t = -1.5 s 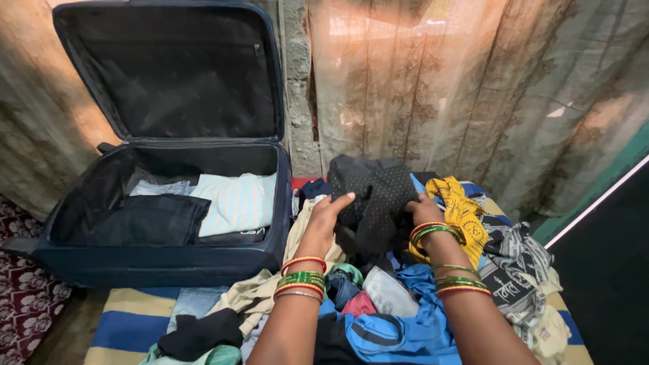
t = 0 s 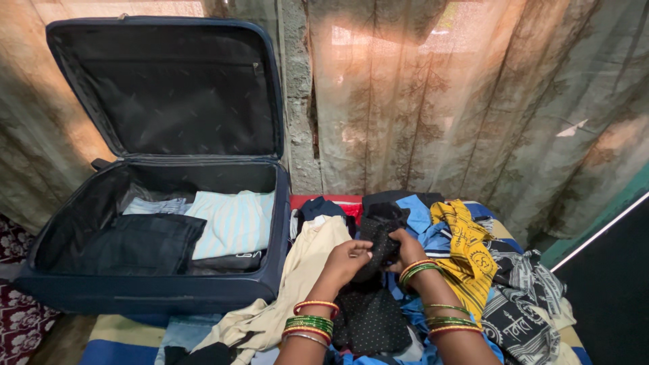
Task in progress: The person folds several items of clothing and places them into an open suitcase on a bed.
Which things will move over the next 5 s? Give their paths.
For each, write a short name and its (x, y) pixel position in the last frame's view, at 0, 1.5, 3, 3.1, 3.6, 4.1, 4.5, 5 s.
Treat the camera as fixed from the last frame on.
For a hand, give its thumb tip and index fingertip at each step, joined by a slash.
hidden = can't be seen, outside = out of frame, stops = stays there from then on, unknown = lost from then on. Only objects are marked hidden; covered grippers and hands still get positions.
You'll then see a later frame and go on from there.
black polka-dot waistcoat: (373, 279) (375, 267) (360, 251) (363, 253) (378, 240) (363, 228) (298, 252) (178, 252)
left hand: (371, 254)/(372, 244) (337, 215)/(335, 201) (351, 201)/(349, 193) (368, 201)/(368, 194) (326, 210)/(347, 215) (309, 227)/(338, 225) (255, 219)/(266, 214) (129, 208)/(142, 204)
right hand: (393, 233)/(385, 235) (421, 214)/(442, 194) (382, 245)/(380, 215) (373, 251)/(379, 222) (403, 193)/(397, 202) (402, 192)/(388, 197) (335, 187)/(321, 198) (233, 204)/(228, 212)

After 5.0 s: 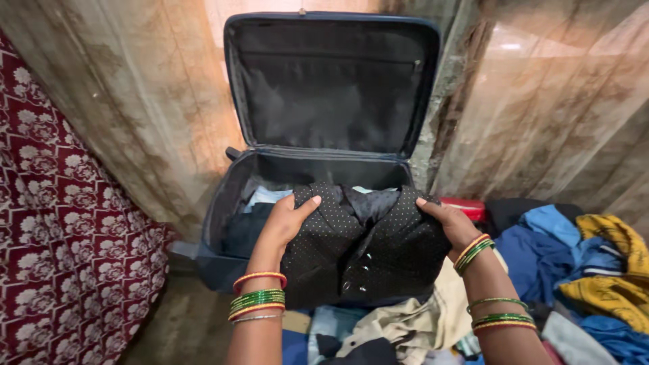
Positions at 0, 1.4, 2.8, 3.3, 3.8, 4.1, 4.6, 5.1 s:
black polka-dot waistcoat: (363, 246) (307, 234) (290, 225) (285, 237) (285, 239) (288, 219) (284, 191) (275, 218)
left hand: (318, 200)/(321, 196) (248, 179)/(261, 179) (254, 138)/(263, 143) (275, 141)/(286, 139) (281, 150)/(284, 149) (268, 139)/(279, 141) (267, 140)/(269, 140) (267, 166)/(278, 163)
right hand: (421, 202)/(410, 209) (360, 185)/(353, 183) (345, 148)/(344, 151) (291, 138)/(302, 145) (297, 143)/(286, 151) (295, 182)/(311, 171) (283, 160)/(300, 158) (290, 174)/(304, 173)

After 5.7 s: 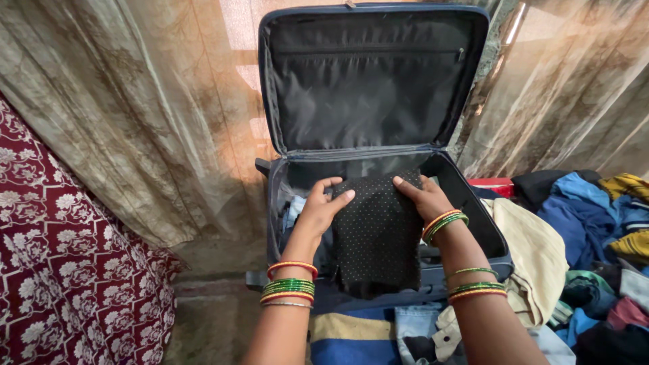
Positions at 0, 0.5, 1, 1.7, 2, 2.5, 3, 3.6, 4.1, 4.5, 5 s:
black polka-dot waistcoat: (376, 233) (368, 240) (373, 235) (382, 204) (379, 205) (356, 202) (366, 214) (375, 218) (357, 197) (364, 196) (370, 180)
left hand: (352, 193)/(342, 180) (355, 187)/(343, 177) (372, 186)/(362, 168) (350, 204)/(337, 194) (342, 185)/(359, 205) (348, 208)/(351, 207) (352, 217)/(355, 206) (359, 198)/(354, 188) (335, 180)/(326, 174) (334, 179)/(333, 175) (351, 175)/(346, 165)
right hand: (399, 179)/(405, 177) (389, 192)/(405, 173) (371, 224)/(380, 183) (391, 173)/(401, 163) (385, 180)/(391, 167) (363, 224)/(354, 209) (387, 195)/(387, 183) (388, 202)/(390, 198) (404, 187)/(383, 194) (395, 187)/(394, 184) (390, 172)/(400, 156)

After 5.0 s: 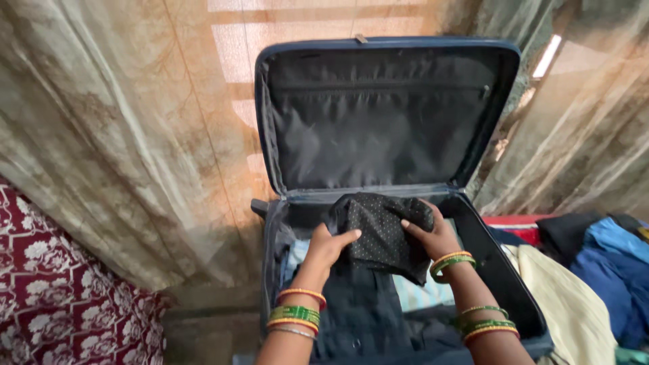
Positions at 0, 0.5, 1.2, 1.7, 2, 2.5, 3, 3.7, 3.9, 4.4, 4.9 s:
black polka-dot waistcoat: (381, 233) (352, 223) (328, 239) (332, 243) (333, 242) (329, 238) (330, 241) stops
left hand: (359, 232)/(353, 215) (329, 222)/(320, 211) (308, 250)/(295, 238) (314, 249)/(293, 238) (314, 247)/(289, 234) (306, 239)/(292, 230) (312, 248)/(303, 243) (325, 248)/(320, 246) (310, 245)/(315, 241) (288, 269)/(305, 250) (333, 310)/(344, 273)
right hand: (405, 224)/(417, 203) (385, 222)/(388, 203) (360, 233)/(366, 224) (362, 254)/(371, 243) (359, 260)/(371, 249) (357, 253)/(367, 237) (344, 266)/(350, 243) (363, 250)/(367, 249) (390, 238)/(382, 236) (476, 260)/(449, 250) (570, 299)/(519, 274)

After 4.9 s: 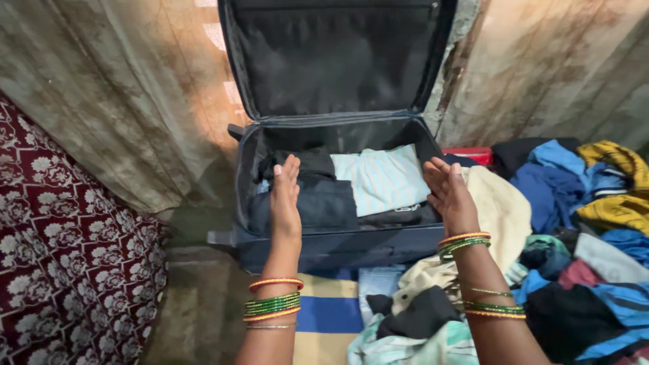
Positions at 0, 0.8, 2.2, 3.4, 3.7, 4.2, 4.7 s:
black and mint-green floral dress: (542, 249) (542, 249) (542, 249) (486, 260) (484, 249) (487, 211) (525, 198)
right hand: (458, 165)/(433, 159) (586, 204)/(536, 189) outside/(613, 150) (498, 187)/(492, 175) (501, 186)/(493, 172) (511, 195)/(499, 167) (539, 175)/(528, 169)

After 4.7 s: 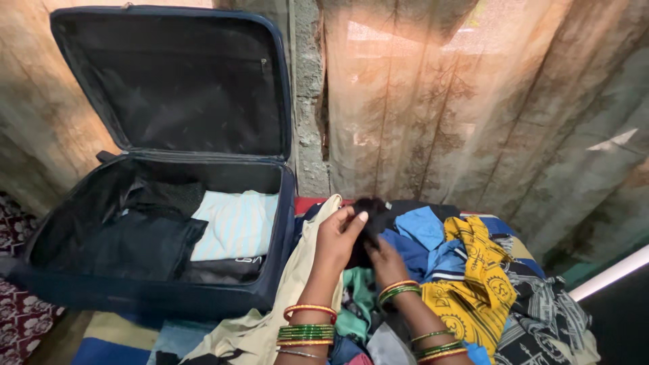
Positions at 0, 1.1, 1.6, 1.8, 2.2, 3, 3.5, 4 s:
black and mint-green floral dress: (361, 269) (425, 301) (415, 287) (415, 299) (411, 285) (385, 237) (388, 260) (387, 268)
left hand: (364, 217)/(366, 214) (382, 257)/(392, 265) (361, 209)/(365, 203) (373, 229)/(370, 220) (350, 234)/(355, 216) (342, 179)/(332, 164) (350, 233)/(344, 219) (336, 241)/(338, 233)
right hand: (369, 246)/(369, 237) (466, 215)/(433, 217) (466, 230)/(470, 209) (478, 223)/(465, 220) (480, 230)/(476, 221) (441, 222)/(450, 190) (432, 259)/(434, 256) (435, 259)/(436, 261)

